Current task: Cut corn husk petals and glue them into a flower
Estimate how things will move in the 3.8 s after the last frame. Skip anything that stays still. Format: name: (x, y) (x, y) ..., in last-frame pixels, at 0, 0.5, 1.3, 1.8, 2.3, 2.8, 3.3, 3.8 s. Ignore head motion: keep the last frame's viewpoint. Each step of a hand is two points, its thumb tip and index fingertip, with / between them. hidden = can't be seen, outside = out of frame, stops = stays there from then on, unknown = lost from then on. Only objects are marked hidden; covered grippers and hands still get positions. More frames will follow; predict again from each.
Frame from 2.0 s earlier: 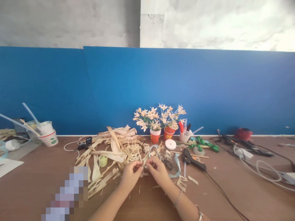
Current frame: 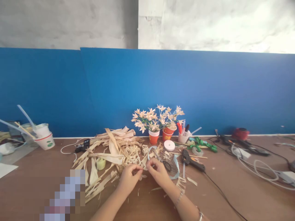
black hot glue gun: (189, 159) (186, 156) (156, 162) (149, 170) (148, 170) (149, 170) (155, 163) (189, 161)
small corn husk flower: (144, 168) (139, 164) (136, 162) (137, 162) (137, 161) (137, 161) (139, 165) (134, 160)
left hand: (140, 171)/(143, 171) (139, 165)/(139, 167) (135, 162)/(136, 163) (136, 162)/(136, 164) (136, 162)/(137, 164) (136, 162)/(137, 164) (138, 165)/(138, 167) (134, 160)/(133, 162)
right hand: (148, 165)/(149, 170) (183, 155)/(184, 156) (156, 164)/(156, 165) (147, 172)/(149, 173) (147, 172)/(149, 174) (148, 172)/(149, 174) (150, 169)/(151, 170) (196, 166)/(191, 158)

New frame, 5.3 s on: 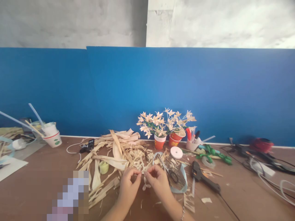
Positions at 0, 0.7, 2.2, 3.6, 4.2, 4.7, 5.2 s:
right hand: (145, 172)/(148, 175) (147, 174)/(149, 176) (149, 173)/(147, 169) (149, 175)/(148, 175) stops

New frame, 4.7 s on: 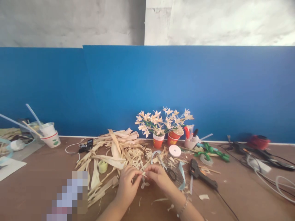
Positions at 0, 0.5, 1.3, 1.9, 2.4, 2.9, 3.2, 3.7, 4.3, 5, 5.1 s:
black hot glue gun: (196, 171) (196, 171) (196, 171) (196, 171) (196, 171) (196, 171) (196, 171) (196, 171) (195, 170) (154, 177) (152, 179)
small corn husk flower: (143, 174) (143, 173) (142, 173) (143, 174) (143, 174) (144, 175) (143, 175) (143, 174) (141, 171) stops
left hand: (140, 174)/(142, 177) (138, 173)/(140, 176) (138, 174)/(141, 176) (139, 175)/(141, 176) (139, 175)/(141, 178) (140, 176)/(141, 179) (141, 175)/(141, 179) (141, 174)/(142, 177) (139, 170)/(140, 174) (137, 169)/(138, 172) (137, 168)/(138, 172)
right hand: (144, 172)/(145, 174) (144, 171)/(145, 173) (142, 173)/(145, 177) (143, 173)/(146, 177) (144, 174)/(146, 177) (143, 173)/(146, 177) (142, 173)/(144, 173) (144, 171)/(146, 175) (207, 177)/(202, 172) (156, 179)/(157, 178) (155, 182)/(156, 180)

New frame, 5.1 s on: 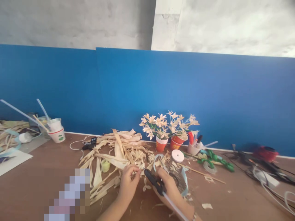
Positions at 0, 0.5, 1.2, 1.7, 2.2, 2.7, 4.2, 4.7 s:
black hot glue gun: (155, 182) (154, 183) (154, 183) (158, 192) (201, 176) stops
corn husk petal: (148, 187) (148, 187) (148, 187) (148, 187) (148, 187) (146, 185) (146, 172) (146, 172)
right hand: (156, 185)/(158, 184) (156, 187)/(158, 185) (157, 188)/(157, 185) (157, 192)/(158, 188) (210, 184)/(205, 175) (154, 187)/(146, 185) (149, 173)/(146, 174) (149, 173)/(147, 173)

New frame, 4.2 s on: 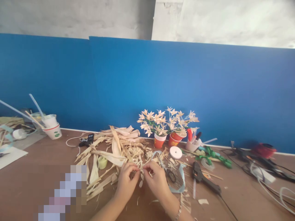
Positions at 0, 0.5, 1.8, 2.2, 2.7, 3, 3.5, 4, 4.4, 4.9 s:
right hand: (147, 170)/(143, 171) (146, 170)/(144, 170) (147, 172)/(144, 172) (146, 172)/(143, 172) (144, 167)/(144, 173) (143, 169)/(144, 172) (142, 168)/(145, 173) (142, 169)/(144, 174) (143, 169)/(144, 175) (142, 175)/(141, 165)

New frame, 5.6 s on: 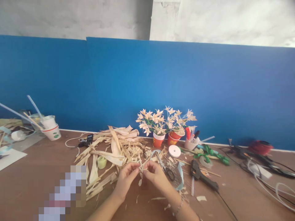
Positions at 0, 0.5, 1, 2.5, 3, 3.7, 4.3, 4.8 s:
small corn husk flower: (142, 168) (142, 169) (142, 170) (141, 172) (142, 172) (141, 179) (142, 171) (141, 172)
left hand: (138, 169)/(139, 167) (139, 171)/(143, 171) (139, 171)/(140, 175) (140, 171)/(140, 175) (141, 174)/(140, 177) (148, 182)/(144, 186) (141, 173)/(139, 178) (140, 172)/(139, 176)
right hand: (142, 171)/(145, 171) (142, 172)/(144, 171) (142, 172)/(143, 171) (143, 167)/(144, 171) (146, 170)/(144, 166) (142, 177)/(142, 180) (145, 162)/(146, 174) (143, 173)/(145, 176)

